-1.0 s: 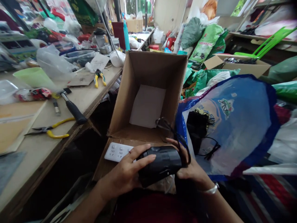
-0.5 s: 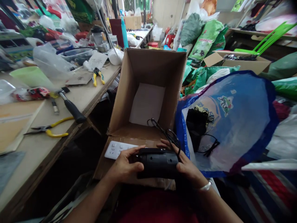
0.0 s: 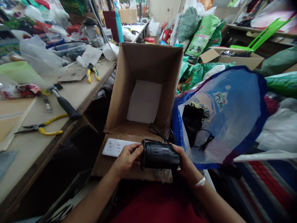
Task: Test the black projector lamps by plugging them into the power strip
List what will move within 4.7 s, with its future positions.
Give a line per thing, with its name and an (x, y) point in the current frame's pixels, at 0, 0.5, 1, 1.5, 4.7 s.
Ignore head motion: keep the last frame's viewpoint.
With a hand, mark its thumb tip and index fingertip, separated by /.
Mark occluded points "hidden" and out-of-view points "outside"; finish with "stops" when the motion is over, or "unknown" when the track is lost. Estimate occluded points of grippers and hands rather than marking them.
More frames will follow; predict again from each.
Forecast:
black projector lamp: (160, 155) (166, 159) hidden hidden hidden
left hand: (144, 146)/(148, 146) (153, 156)/(154, 148) (153, 157)/(150, 145) (151, 157)/(149, 149) (99, 136)/(101, 124)
right hand: (173, 144)/(163, 146) (182, 153)/(170, 149) unknown

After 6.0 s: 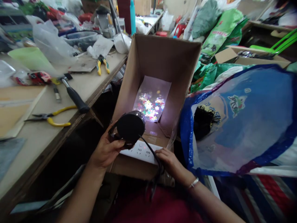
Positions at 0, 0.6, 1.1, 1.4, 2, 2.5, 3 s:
black projector lamp: (130, 128) (134, 126) (135, 126) (141, 129) (160, 144) (161, 148) (163, 158)
left hand: (126, 142)/(120, 123) (132, 135)/(125, 120) (131, 135)/(124, 119) (135, 141)/(128, 124) (147, 159)/(159, 147) (147, 160)/(154, 148) (155, 172)/(159, 135)
right hand: (160, 158)/(152, 160) (154, 156)/(151, 151) (153, 154)/(151, 151) (154, 153)/(152, 154) (166, 153)/(167, 139) (170, 162)/(170, 141) (177, 170)/(166, 150)

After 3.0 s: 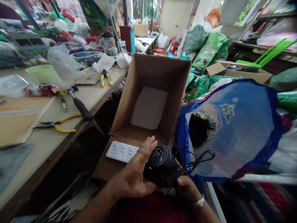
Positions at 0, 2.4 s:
black projector lamp: (162, 165) (190, 176)
left hand: (154, 181)/(157, 141) (179, 178)/(182, 157)

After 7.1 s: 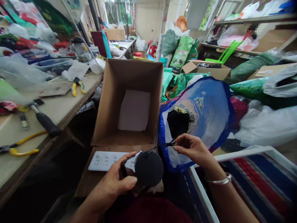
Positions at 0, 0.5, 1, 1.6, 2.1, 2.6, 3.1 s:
black projector lamp: (148, 169) (149, 171) (107, 155) (112, 148) (127, 139) (128, 142) (132, 142)
left hand: (139, 180)/(137, 154) (138, 183)/(138, 155) (93, 167)/(97, 139) (102, 162)/(98, 139) (120, 152)/(114, 133) (122, 155)/(117, 134) (129, 156)/(124, 137)
right hand: (170, 150)/(172, 145) (172, 151)/(171, 144) (164, 142)/(163, 142) (147, 161)/(143, 164) (145, 164)/(143, 165) (142, 163)/(144, 167) (144, 158)/(146, 162)

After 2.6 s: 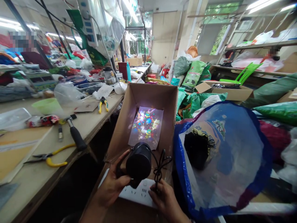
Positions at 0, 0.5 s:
left hand: (132, 177)/(129, 151) (138, 179)/(135, 155)
right hand: (151, 191)/(154, 197) (155, 185)/(156, 191)

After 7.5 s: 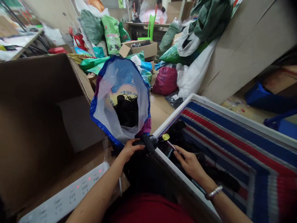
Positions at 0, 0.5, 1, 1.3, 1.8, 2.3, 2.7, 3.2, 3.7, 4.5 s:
black projector lamp: (149, 143) (150, 145) (149, 142) (134, 138) (141, 137) (150, 143) (155, 146) (155, 153) (152, 145) (213, 122)
mallet with yellow and black head: (173, 147) (180, 137) (182, 137) (182, 138) (176, 135) (170, 138) (173, 124) (166, 124) (160, 122) (243, 119)
left hand: (144, 146)/(141, 140) (145, 147)/(143, 140) (143, 142)/(142, 140) (124, 135)/(139, 140) (141, 146)/(134, 137) (154, 153)/(140, 138) (159, 160)/(146, 139) (157, 171)/(149, 144) (155, 158)/(148, 139) (184, 145)/(176, 132)
right hand: (174, 152)/(169, 145) (181, 143)/(177, 134) (181, 143)/(178, 139) (179, 143)/(176, 139) (166, 143)/(169, 142) (168, 136)/(164, 138) (172, 124)/(163, 125) (166, 126)/(165, 136) (161, 119)/(159, 133) (217, 121)/(229, 122)

